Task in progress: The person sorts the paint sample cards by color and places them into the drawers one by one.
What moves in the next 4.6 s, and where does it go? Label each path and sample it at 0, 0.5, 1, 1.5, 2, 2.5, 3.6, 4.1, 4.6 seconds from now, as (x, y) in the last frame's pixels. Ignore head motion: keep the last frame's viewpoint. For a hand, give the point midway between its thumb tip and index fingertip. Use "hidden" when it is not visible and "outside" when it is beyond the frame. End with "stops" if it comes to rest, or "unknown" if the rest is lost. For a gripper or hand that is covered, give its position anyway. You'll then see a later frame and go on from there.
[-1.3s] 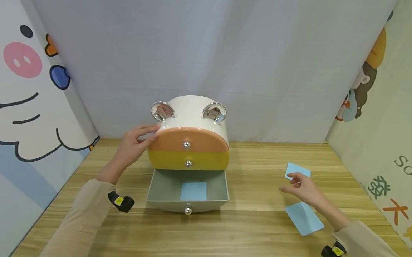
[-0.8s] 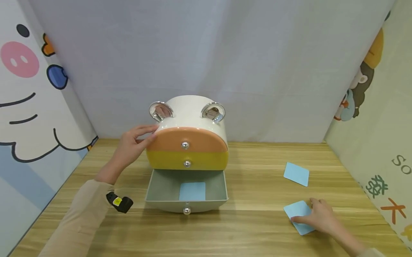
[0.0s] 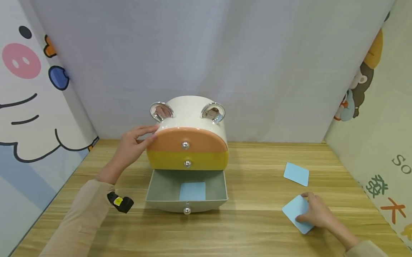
light blue paint sample card: (299, 214) (293, 205) (258, 180) (226, 177) (213, 181) (205, 188) (195, 192) stops
right hand: (291, 202) (288, 190) (253, 165) (223, 161) (212, 167) (204, 176) (267, 155) (288, 168) (290, 173)

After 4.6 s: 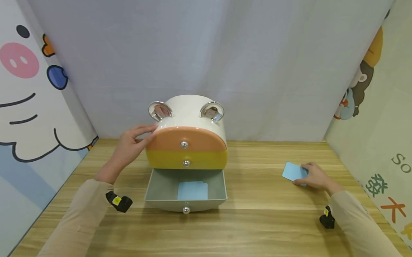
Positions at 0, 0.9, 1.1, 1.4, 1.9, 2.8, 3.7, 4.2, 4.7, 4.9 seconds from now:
light blue paint sample card: (295, 173) (290, 171) (284, 167) (268, 164) (235, 177) (205, 187) (192, 188) stops
right hand: (290, 172) (284, 168) (278, 165) (263, 163) (232, 173) (206, 183) (205, 183) (198, 200) (191, 208) (188, 206)

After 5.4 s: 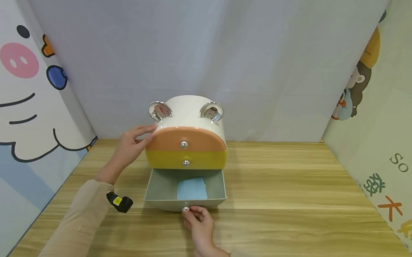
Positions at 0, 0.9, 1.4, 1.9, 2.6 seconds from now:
gray-green drawer with silver knob: (185, 193) (187, 186) (187, 180) (187, 177) (187, 176)
right hand: (185, 204) (187, 192) (187, 181) (188, 177) (187, 175)

